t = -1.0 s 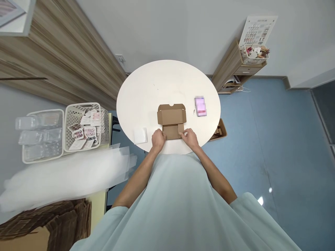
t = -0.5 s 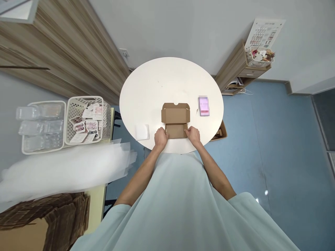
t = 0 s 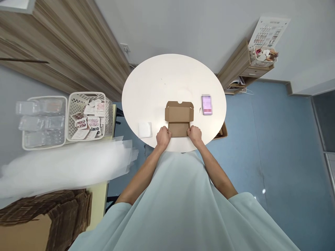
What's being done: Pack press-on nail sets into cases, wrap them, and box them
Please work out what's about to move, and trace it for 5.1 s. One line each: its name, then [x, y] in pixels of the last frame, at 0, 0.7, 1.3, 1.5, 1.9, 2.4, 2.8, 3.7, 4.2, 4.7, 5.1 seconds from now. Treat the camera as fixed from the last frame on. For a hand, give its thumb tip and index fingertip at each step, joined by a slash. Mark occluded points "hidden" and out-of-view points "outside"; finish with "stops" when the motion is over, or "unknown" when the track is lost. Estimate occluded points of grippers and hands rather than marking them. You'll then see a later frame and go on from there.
white foam-wrapped packet: [145, 130] [146, 130] [169, 126] [177, 127] [179, 127] [179, 129] [180, 129] [180, 122] [180, 122] hidden hidden
left hand: [169, 132]/[169, 131] [149, 133]/[140, 133] [164, 128]/[164, 121] [173, 127]/[173, 120] [174, 127]/[171, 119] [174, 130]/[177, 130] [174, 129]/[177, 130] [172, 108]/[168, 99] [172, 120]/[170, 111] [171, 133]/[170, 122] [171, 136]/[174, 129]
right hand: [190, 129]/[191, 131] [191, 131]/[191, 135] [187, 127]/[188, 119] [183, 129]/[186, 116] [185, 128]/[184, 126] [184, 130]/[183, 130] [183, 129]/[183, 129] [190, 106]/[194, 99] [193, 121]/[193, 111] [192, 132]/[193, 122] [192, 137]/[190, 131]

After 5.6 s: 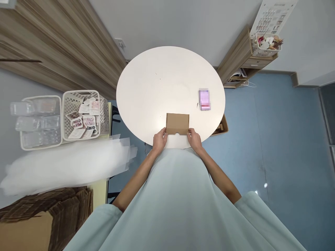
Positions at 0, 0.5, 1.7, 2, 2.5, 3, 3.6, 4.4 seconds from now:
brown cardboard mailer box: [177, 124] [177, 122] [179, 127] [180, 126] [180, 126] [181, 124] [186, 134] [223, 156]
left hand: [166, 134]/[168, 127] [166, 132]/[167, 126] [169, 127]/[167, 125] [170, 128]/[168, 124] [171, 127]/[168, 125] [171, 131]/[169, 128] [178, 141]/[176, 139] [216, 163]/[210, 159]
right hand: [188, 133]/[187, 130] [189, 131]/[188, 127] [191, 126]/[190, 128] [192, 126]/[191, 127] [191, 125]/[190, 125] [192, 128]/[190, 125] [197, 139]/[195, 135] [236, 163]/[233, 158]

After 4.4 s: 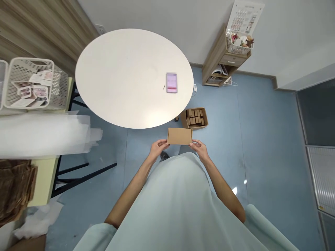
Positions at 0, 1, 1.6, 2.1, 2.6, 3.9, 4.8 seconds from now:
brown cardboard mailer box: [180, 136] [211, 108] [199, 108] [193, 109] [192, 110] hidden hidden
left hand: [170, 142]/[168, 141] [209, 113]/[207, 112] [199, 112]/[199, 112] [192, 112]/[193, 112] [193, 112]/[192, 112] [203, 100]/[201, 100] [85, 135]/[98, 128]
right hand: [190, 143]/[192, 141] [213, 112]/[214, 112] [198, 114]/[200, 113] [192, 114]/[193, 114] [193, 114]/[194, 113] [214, 97]/[215, 100] [109, 125]/[120, 124]

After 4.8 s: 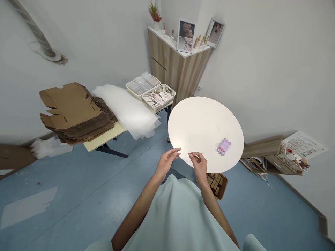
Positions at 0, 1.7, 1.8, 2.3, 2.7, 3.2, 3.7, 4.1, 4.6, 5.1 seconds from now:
card of dark red press-on nails: hidden hidden hidden [151, 91] [182, 108] [191, 116] [187, 115] [186, 116] [184, 113] [184, 111]
left hand: [178, 151]/[182, 149] [151, 97]/[154, 97] unknown
right hand: [190, 154]/[192, 156] [166, 98]/[166, 103] [166, 98]/[166, 103] [170, 97]/[170, 101] [187, 107]/[185, 112] [198, 114]/[195, 118] [194, 114]/[191, 117] [193, 115]/[190, 119] [191, 110]/[189, 116] [188, 110]/[185, 114]

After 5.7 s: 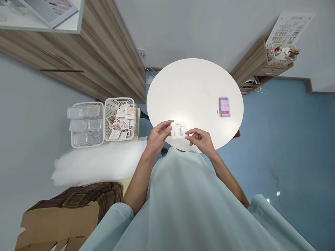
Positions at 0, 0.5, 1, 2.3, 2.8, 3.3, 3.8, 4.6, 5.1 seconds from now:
card of dark red press-on nails: [179, 130] [181, 130] [183, 128] [172, 135] [167, 133] stops
clear hinged plastic case: [78, 125] [78, 125] [78, 125] [78, 125] [78, 125] [78, 125] [78, 126] [114, 122] [169, 133]
left hand: [173, 126]/[174, 121] [181, 125]/[186, 121] [190, 125]/[185, 120] [168, 134]/[165, 131] [130, 136]/[130, 132] [85, 133]/[79, 128] [82, 127]/[73, 123] [112, 126]/[102, 114] [169, 137]/[166, 122]
right hand: [185, 136]/[185, 135] [189, 134]/[188, 133] [187, 135]/[186, 119] [173, 139]/[167, 123] [161, 135]/[157, 118] [132, 132]/[126, 112] [125, 134]/[123, 118] [133, 136]/[136, 122] [167, 134]/[169, 123]

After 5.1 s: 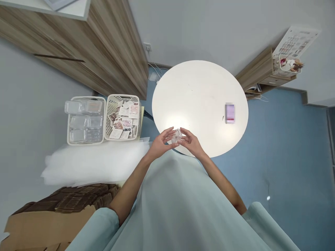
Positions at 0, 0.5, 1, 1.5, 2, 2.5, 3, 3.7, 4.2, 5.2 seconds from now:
card of dark red press-on nails: [170, 135] [170, 135] [170, 135] [170, 135] [170, 135] [172, 136] [179, 135] [200, 136] [196, 142] [188, 146]
clear hinged plastic case: [176, 137] [191, 139] [195, 139] [191, 135] [162, 136] [150, 145] [160, 139] [190, 134] [192, 135] [186, 138]
left hand: [179, 144]/[175, 127] [199, 144]/[192, 129] [199, 135]/[196, 133] [193, 133]/[191, 129] [161, 135]/[160, 130] [146, 147]/[146, 140] [157, 141]/[158, 136] [189, 134]/[191, 131] [192, 135]/[193, 130] [184, 138]/[187, 134]
right hand: [177, 140]/[178, 127] [200, 142]/[195, 131] [207, 143]/[202, 136] [202, 149]/[200, 139] [183, 139]/[184, 131] [173, 138]/[173, 132] [180, 136]/[180, 134] [204, 138]/[203, 133] [199, 141]/[196, 136] [194, 125]/[192, 129]

